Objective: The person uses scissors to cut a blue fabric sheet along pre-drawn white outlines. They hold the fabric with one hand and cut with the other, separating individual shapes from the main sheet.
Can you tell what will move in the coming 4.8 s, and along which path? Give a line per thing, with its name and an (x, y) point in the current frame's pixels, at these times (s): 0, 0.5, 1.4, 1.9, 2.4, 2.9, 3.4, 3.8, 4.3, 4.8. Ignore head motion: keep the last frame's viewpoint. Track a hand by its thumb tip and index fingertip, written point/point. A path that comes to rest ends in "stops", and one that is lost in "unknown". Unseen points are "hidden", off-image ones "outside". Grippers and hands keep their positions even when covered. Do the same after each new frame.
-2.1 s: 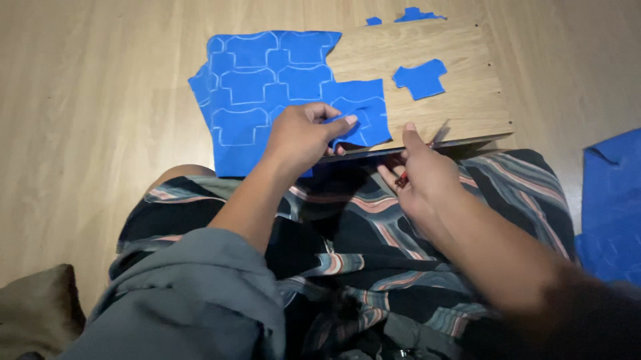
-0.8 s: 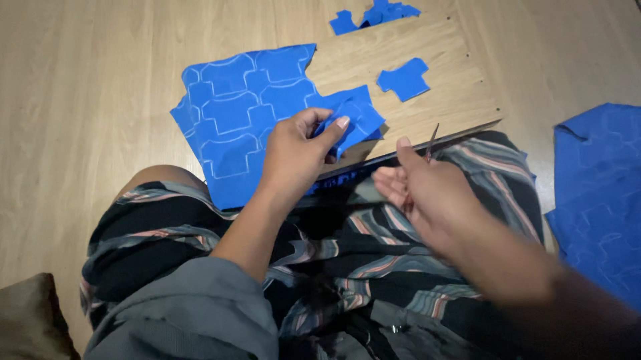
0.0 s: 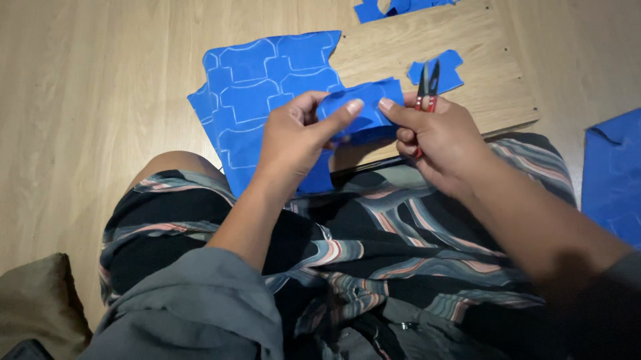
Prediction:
red-handled thread snips: (425, 102) (429, 135) (393, 146) (392, 147) (395, 148) (396, 149) (394, 148) (394, 150) (418, 101) (412, 109)
left hand: (358, 107)/(344, 105) (354, 102)/(348, 111) (367, 106)/(342, 116) (366, 107)/(354, 126) (365, 110)/(357, 126) (369, 113)/(357, 130) (369, 113)/(357, 133) (368, 111)/(353, 132) (362, 121)/(356, 118) (352, 100)/(329, 64)
right hand: (382, 103)/(392, 105) (431, 85)/(390, 122) (379, 111)/(382, 141) (382, 112)/(386, 144) (383, 114)/(389, 145) (383, 116)/(390, 145) (383, 116)/(386, 147) (382, 117)/(385, 147) (386, 97)/(383, 97) (377, 116)/(392, 111)

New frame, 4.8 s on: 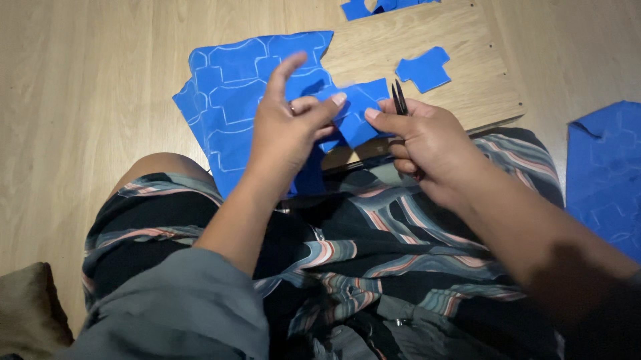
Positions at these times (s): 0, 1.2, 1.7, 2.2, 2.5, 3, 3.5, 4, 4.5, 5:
red-handled thread snips: (401, 106) (404, 172) (387, 153) (390, 154) (384, 160) (388, 152) (389, 150) stops
left hand: (341, 98)/(317, 61) (349, 116)/(348, 99) (346, 118)/(348, 97) (344, 116)/(347, 95) (343, 115)/(344, 93) (347, 119)/(349, 96) (347, 122)/(350, 96) (349, 122)/(351, 93) stops
right hand: (366, 113)/(381, 109) (383, 139)/(369, 150) (374, 126)/(363, 158) (373, 125)/(369, 157) (369, 130)/(365, 162) (372, 123)/(373, 154) (369, 120)/(379, 151) (370, 122)/(379, 153) (368, 118)/(378, 150) (365, 115)/(374, 148)

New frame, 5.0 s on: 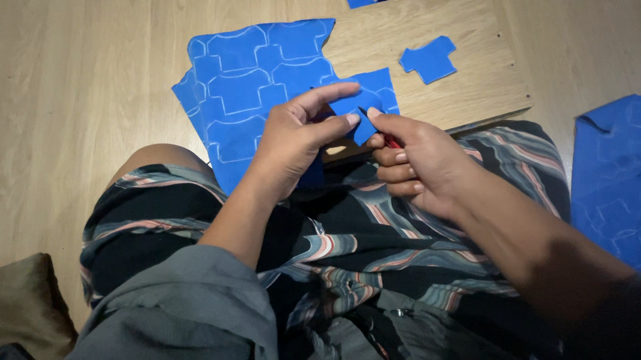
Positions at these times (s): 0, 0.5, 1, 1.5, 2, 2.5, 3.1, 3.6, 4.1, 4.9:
red-handled thread snips: (391, 141) (389, 141) (391, 139) (400, 87) (418, 92) (406, 104) (434, 92) (435, 96) (417, 151) (423, 140)
small blue fabric piece with shirt outline: (357, 112) (356, 109) (352, 102) (363, 95) (372, 104) (355, 102) (371, 107) (366, 111) (376, 111) (386, 121)
left hand: (355, 118)/(358, 88) (356, 118)/(359, 88) (352, 119)/(351, 75) (366, 107)/(367, 62) (379, 105)/(375, 86) (361, 82)/(319, 56) (377, 106)/(374, 104) (365, 103)/(360, 102) (370, 102)/(360, 106) (385, 109)/(377, 110)
right hand: (369, 108)/(377, 142) (368, 109)/(378, 143) (376, 108)/(380, 142) (378, 71)/(399, 108) (388, 84)/(415, 113) (369, 115)/(388, 115) (390, 98)/(404, 95) (403, 94)/(400, 105) (405, 110)/(400, 151) (410, 100)/(412, 135)

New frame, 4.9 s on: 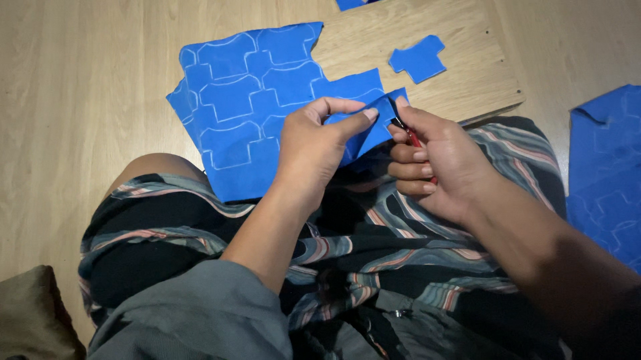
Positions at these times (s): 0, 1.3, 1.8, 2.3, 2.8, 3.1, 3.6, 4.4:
red-handled thread snips: (413, 139) (413, 142) (414, 145) (411, 145) (405, 143) (402, 105) (391, 101) (405, 146)
small blue fabric piece with shirt outline: (375, 122) (369, 131) (364, 129) (361, 133) (359, 133) (344, 121) (339, 113) (342, 110)
left hand: (373, 110)/(366, 111) (375, 115)/(369, 120) (369, 112)/(366, 113) (369, 115)/(363, 120) (366, 118)/(361, 121) (355, 114)/(338, 96) (343, 101)/(321, 72) (353, 111)/(346, 83)
right hand: (398, 100)/(402, 135) (398, 107)/(403, 142) (398, 108)/(403, 146) (394, 109)/(404, 148) (389, 104)/(390, 140) (368, 119)/(387, 118) (354, 115)/(371, 119) (392, 112)/(381, 145)

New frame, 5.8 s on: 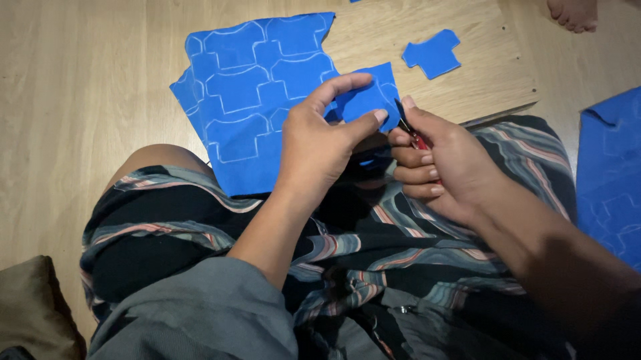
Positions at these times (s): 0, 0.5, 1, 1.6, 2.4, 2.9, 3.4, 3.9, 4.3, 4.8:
small blue fabric piece with shirt outline: (366, 106) (361, 102) (366, 107) (367, 108) (371, 113) (382, 118) (386, 121) (385, 122) (391, 128) (393, 133)
left hand: (381, 114)/(371, 83) (376, 110)/(368, 80) (382, 117)/(375, 85) (383, 119)/(376, 84) (383, 125)/(384, 88) (385, 104)/(387, 92) (382, 103)/(385, 93) (384, 115)/(387, 98) (393, 121)/(394, 105) (391, 121)/(396, 110)
right hand: (405, 97)/(405, 140) (405, 99)/(407, 143) (403, 101)/(412, 145) (405, 99)/(414, 143) (404, 104)/(416, 146) (405, 102)/(416, 145) (404, 102)/(421, 147) (409, 101)/(418, 145) (410, 98)/(422, 142) (410, 99)/(422, 142)

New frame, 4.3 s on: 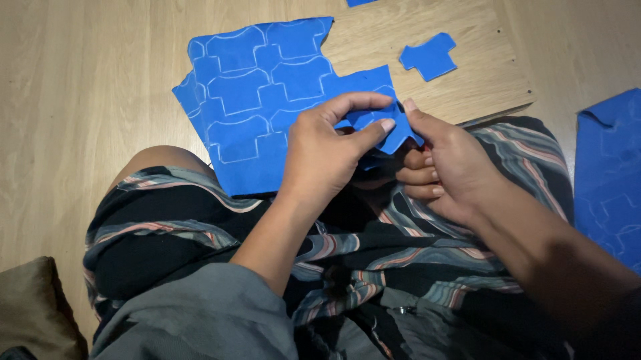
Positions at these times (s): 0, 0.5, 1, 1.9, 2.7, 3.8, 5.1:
red-handled thread snips: (422, 146) (421, 141) (416, 142) (419, 141) (418, 141) (413, 142) (442, 130)
small blue fabric piece with shirt outline: (388, 128) (389, 133) (368, 125) (372, 124) (372, 125) (371, 129) (347, 116)
left hand: (389, 121)/(391, 106) (387, 122)/(393, 111) (377, 116)/(368, 94) (387, 116)/(365, 92) (384, 112)/(365, 90) (375, 124)/(365, 93) (360, 110)/(336, 88)
right hand: (406, 100)/(419, 143) (407, 101)/(419, 142) (403, 101)/(413, 146) (405, 99)/(413, 144) (405, 99)/(413, 145) (400, 100)/(401, 132) (429, 88)/(415, 116)

